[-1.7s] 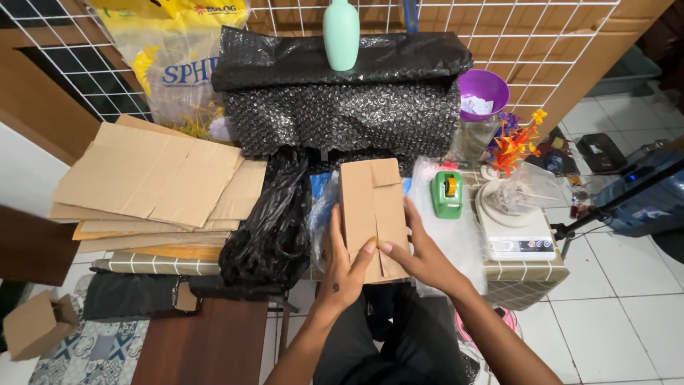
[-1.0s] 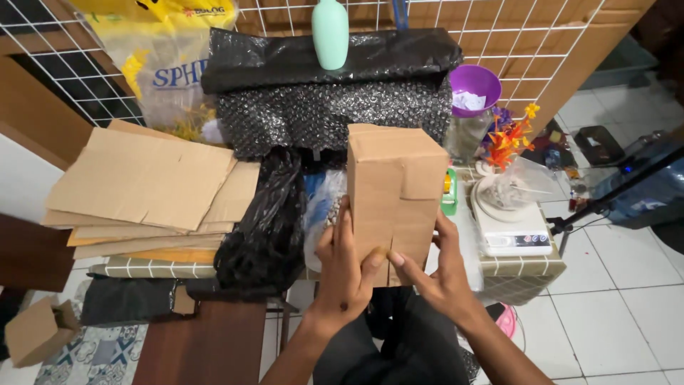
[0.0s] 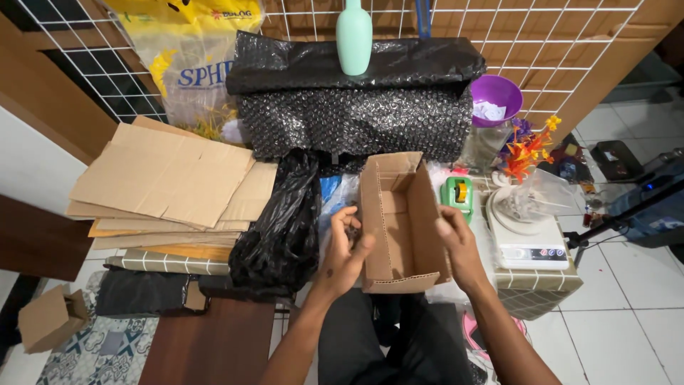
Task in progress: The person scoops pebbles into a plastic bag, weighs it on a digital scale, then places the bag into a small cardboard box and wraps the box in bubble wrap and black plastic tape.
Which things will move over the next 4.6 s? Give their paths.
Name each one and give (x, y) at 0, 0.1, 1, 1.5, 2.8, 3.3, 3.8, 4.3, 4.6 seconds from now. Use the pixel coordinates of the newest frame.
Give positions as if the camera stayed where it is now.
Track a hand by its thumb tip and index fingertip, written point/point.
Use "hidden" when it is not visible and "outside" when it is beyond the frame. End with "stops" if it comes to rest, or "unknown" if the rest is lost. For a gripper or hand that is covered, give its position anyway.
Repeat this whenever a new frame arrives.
small brown cardboard box: (400, 225) (398, 224) (392, 223) (392, 228) (392, 231) (389, 239) (391, 231) stops
left hand: (372, 239)/(355, 211) (377, 239)/(348, 210) (378, 245)/(357, 230) (366, 240)/(356, 216) (420, 268)/(378, 218) (412, 310)/(390, 287) (402, 293)/(385, 286) (405, 308)/(389, 256) (403, 290)/(389, 248)
right hand: (440, 222)/(436, 209) (434, 226)/(431, 211) (403, 239)/(425, 219) (418, 242)/(426, 207) (411, 212)/(422, 202) (403, 196)/(397, 180) (400, 182)/(404, 181) (415, 171)/(420, 153) (440, 179)/(444, 171)

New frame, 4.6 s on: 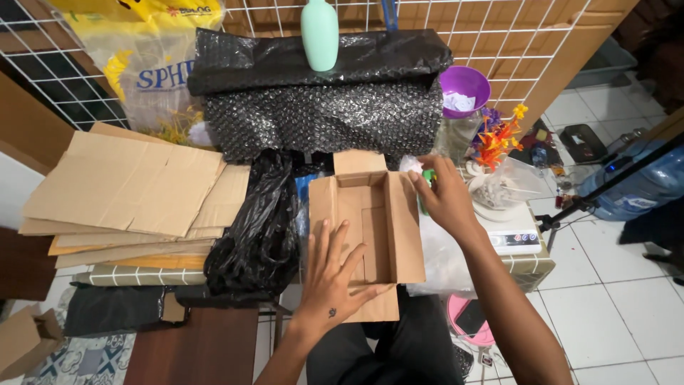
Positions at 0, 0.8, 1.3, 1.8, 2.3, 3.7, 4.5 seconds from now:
black plastic carrier bag: hidden (259, 216) (285, 218) (391, 286) (372, 257) (371, 217) (377, 228)
left hand: (383, 288)/(366, 246) (252, 204)/(249, 207) (343, 297)/(335, 267) (325, 260)/(332, 247) (308, 211)/(303, 227) (308, 248)/(309, 251) (297, 237)/(307, 226)
right hand: (413, 174)/(418, 165) (356, 212)/(348, 189) (321, 245)/(316, 207) (418, 254)/(399, 241) (453, 214)/(453, 210) (448, 228)/(437, 216) (472, 254)/(477, 266)

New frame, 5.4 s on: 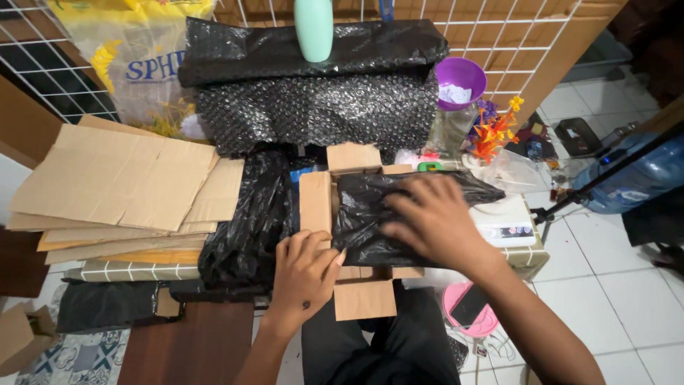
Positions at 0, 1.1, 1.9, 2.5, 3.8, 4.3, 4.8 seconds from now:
clear plastic bag of pebbles: hidden (520, 179) (507, 180) (513, 171) (531, 156) (536, 161) (545, 158)
left hand: (340, 257)/(336, 259) (525, 159)/(532, 149) (503, 160)/(493, 152) (516, 149)/(521, 147) (521, 117)/(527, 113) (545, 149)/(553, 133) (554, 123)/(555, 124)
right hand: (384, 231)/(387, 199) (532, 165)/(548, 145) (529, 168)/(531, 157) (543, 155)/(536, 150) (586, 127)/(589, 123) (587, 133)/(587, 125) (603, 134)/(605, 124)

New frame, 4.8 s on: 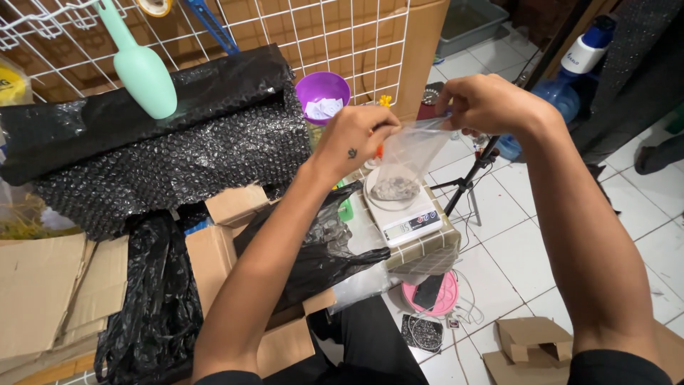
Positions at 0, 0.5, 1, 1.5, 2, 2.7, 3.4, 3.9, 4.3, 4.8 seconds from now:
clear plastic bag of pebbles: (402, 165) (403, 164) (399, 168) (397, 161) (398, 160) (328, 134) (182, 245) (206, 223) (209, 272) (226, 312)
left hand: (399, 129)/(400, 130) (394, 134)/(395, 134) (392, 130)/(390, 130) (381, 127)/(374, 128) (388, 125)/(378, 131) (284, 203)/(240, 65) (162, 258)/(201, 252) (179, 272)/(203, 267) (179, 282)/(199, 292) (180, 293)/(198, 317)
right hand: (443, 128)/(445, 117) (460, 113)/(445, 118) (433, 143)/(438, 133) (437, 114)/(439, 113) (436, 119)/(433, 115) (353, 6)/(357, 39) (220, 225)/(221, 167) (253, 217)/(254, 232) (240, 231)/(233, 218) (287, 289)/(237, 247)

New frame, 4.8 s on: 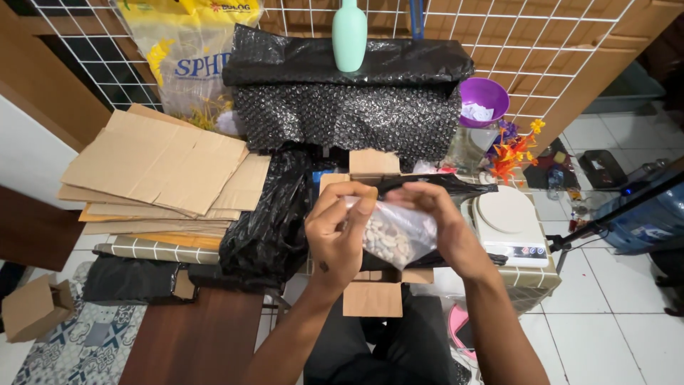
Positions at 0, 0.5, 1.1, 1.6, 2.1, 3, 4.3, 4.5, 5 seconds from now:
black plastic carrier bag: (417, 219) (417, 219) (417, 219) (417, 219) (417, 219) (417, 219) (414, 228) stops
clear plastic bag of pebbles: (393, 231) (388, 231) (382, 232) (383, 214) (383, 219) (456, 252) (470, 259) (478, 250) hidden
left hand: (374, 198)/(371, 226) (369, 204)/(374, 196) (369, 227)/(368, 196) (372, 233)/(365, 194) (383, 253)/(369, 201) (457, 231)/(462, 222) (468, 301)/(484, 291) (475, 321)/(490, 315) (488, 319)/(498, 316)
right hand: (465, 231)/(405, 188) (413, 202)/(412, 183) (424, 292)/(400, 225) (417, 223)/(401, 234) (411, 214)/(421, 195) (452, 278)/(446, 225) (458, 248)/(451, 250) (458, 244)/(463, 250) (459, 251)/(453, 242)

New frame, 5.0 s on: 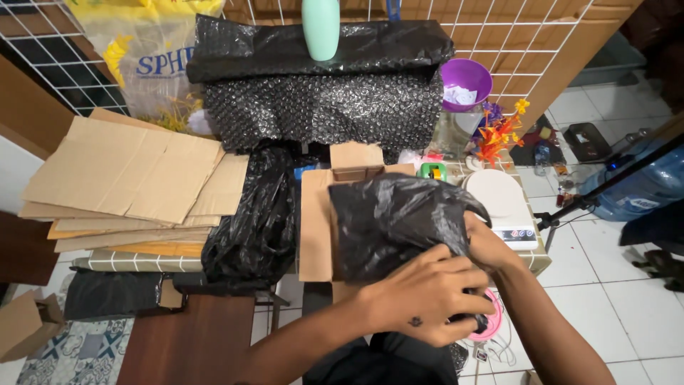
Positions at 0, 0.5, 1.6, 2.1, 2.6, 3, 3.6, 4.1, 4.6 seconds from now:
black plastic carrier bag: (401, 227) (408, 227) (433, 246) (431, 241) (425, 240) (415, 234) (377, 207) (366, 169) (364, 154)
left hand: (477, 316)/(486, 311) (481, 329)/(480, 304) (389, 260)/(384, 210) (400, 266)/(381, 217) (386, 266)/(375, 216) (379, 243)/(368, 210) (328, 229)/(321, 194) (325, 209)/(305, 181) (357, 182)/(319, 157)
right hand: (447, 240)/(440, 232) (448, 253)/(446, 252) (448, 256)/(445, 260) (448, 253)/(446, 259) (430, 215)/(427, 224) (427, 208)/(425, 217) (473, 229)/(449, 217) (486, 183)/(501, 160) (366, 213)/(356, 210)

